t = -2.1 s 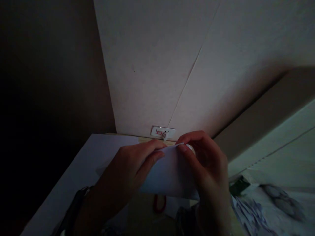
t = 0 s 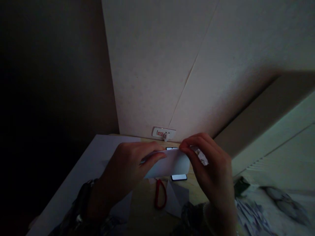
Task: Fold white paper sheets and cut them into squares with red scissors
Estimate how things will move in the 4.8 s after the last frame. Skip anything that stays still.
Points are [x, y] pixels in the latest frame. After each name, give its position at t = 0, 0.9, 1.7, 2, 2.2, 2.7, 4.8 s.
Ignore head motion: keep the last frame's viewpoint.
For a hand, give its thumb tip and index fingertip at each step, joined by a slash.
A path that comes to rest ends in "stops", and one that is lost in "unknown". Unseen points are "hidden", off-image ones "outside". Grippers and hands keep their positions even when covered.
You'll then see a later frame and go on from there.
folded white paper sheet: [158, 165] [160, 160] [162, 161] [161, 162] [161, 160] [154, 154] hidden
left hand: [163, 153]/[160, 160] [158, 152]/[159, 158] [156, 157]/[156, 162] [158, 156]/[157, 161] [158, 157]/[155, 163] [148, 153]/[148, 156] unknown
right hand: [183, 146]/[180, 151] [177, 147]/[174, 154] [169, 151]/[166, 156] [169, 151]/[167, 157] [170, 149]/[168, 157] [171, 149]/[168, 155] [188, 168]/[184, 170]

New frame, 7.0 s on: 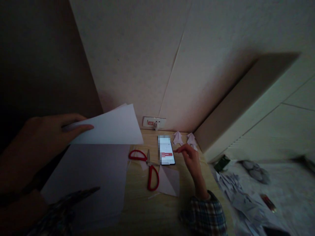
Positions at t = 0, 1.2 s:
folded white paper sheet: [111, 128] [126, 132]
left hand: [91, 122]/[89, 125] [108, 125]/[110, 129]
right hand: [181, 151]/[178, 154] [182, 131]/[178, 126]

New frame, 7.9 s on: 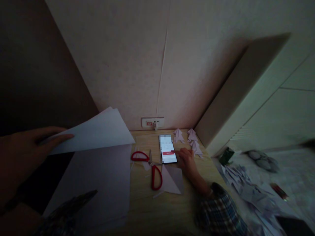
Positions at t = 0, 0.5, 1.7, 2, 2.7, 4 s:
right hand: [180, 156]/[171, 154] [186, 148]/[176, 147] [148, 126]/[147, 133] [146, 127]/[144, 133] [150, 129]/[148, 135] [152, 132]/[150, 138]

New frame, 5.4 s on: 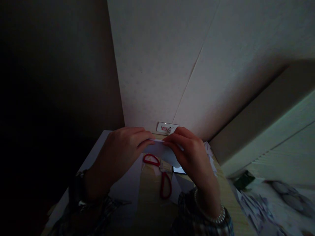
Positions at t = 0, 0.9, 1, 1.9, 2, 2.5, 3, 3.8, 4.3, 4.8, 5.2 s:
folded white paper sheet: [157, 148] [158, 147] [158, 147] [158, 147] [158, 147] [162, 150] [161, 147] [138, 146] [130, 156] [136, 159] [139, 155]
left hand: [150, 139]/[152, 143] [146, 136]/[146, 142] [146, 136]/[146, 142] [149, 136]/[150, 142] [149, 135]/[150, 141] [154, 138]/[158, 142] [154, 134]/[155, 141] [129, 123]/[136, 136] [124, 129]/[126, 141] [139, 133]/[141, 143] [131, 130]/[135, 134]
right hand: [165, 140]/[163, 146] [170, 139]/[168, 146] [170, 139]/[167, 145] [171, 138]/[167, 146] [172, 138]/[167, 146] [170, 139]/[165, 147] [173, 139]/[166, 146] [145, 138]/[144, 147] [135, 142]/[129, 146] [141, 140]/[139, 150] [147, 138]/[141, 145]

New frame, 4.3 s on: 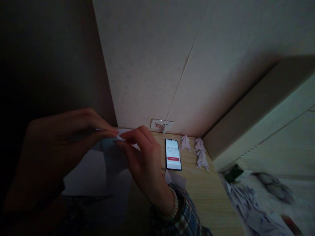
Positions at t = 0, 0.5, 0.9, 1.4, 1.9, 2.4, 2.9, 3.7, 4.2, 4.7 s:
folded white paper sheet: [114, 154] [120, 157] [124, 153] [115, 151] [125, 140] [142, 121] [141, 131] [144, 145] [141, 154] [141, 152]
left hand: [107, 125]/[110, 138] [123, 130]/[125, 140] [115, 126]/[119, 131] unknown
right hand: [121, 139]/[114, 143] [127, 137]/[125, 148] [134, 134]/[127, 142] [121, 138]/[116, 147] [150, 130]/[144, 136] [152, 131]/[143, 124] [153, 133]/[152, 115] [166, 126]/[169, 125] [157, 129]/[161, 130] [159, 130]/[163, 130]

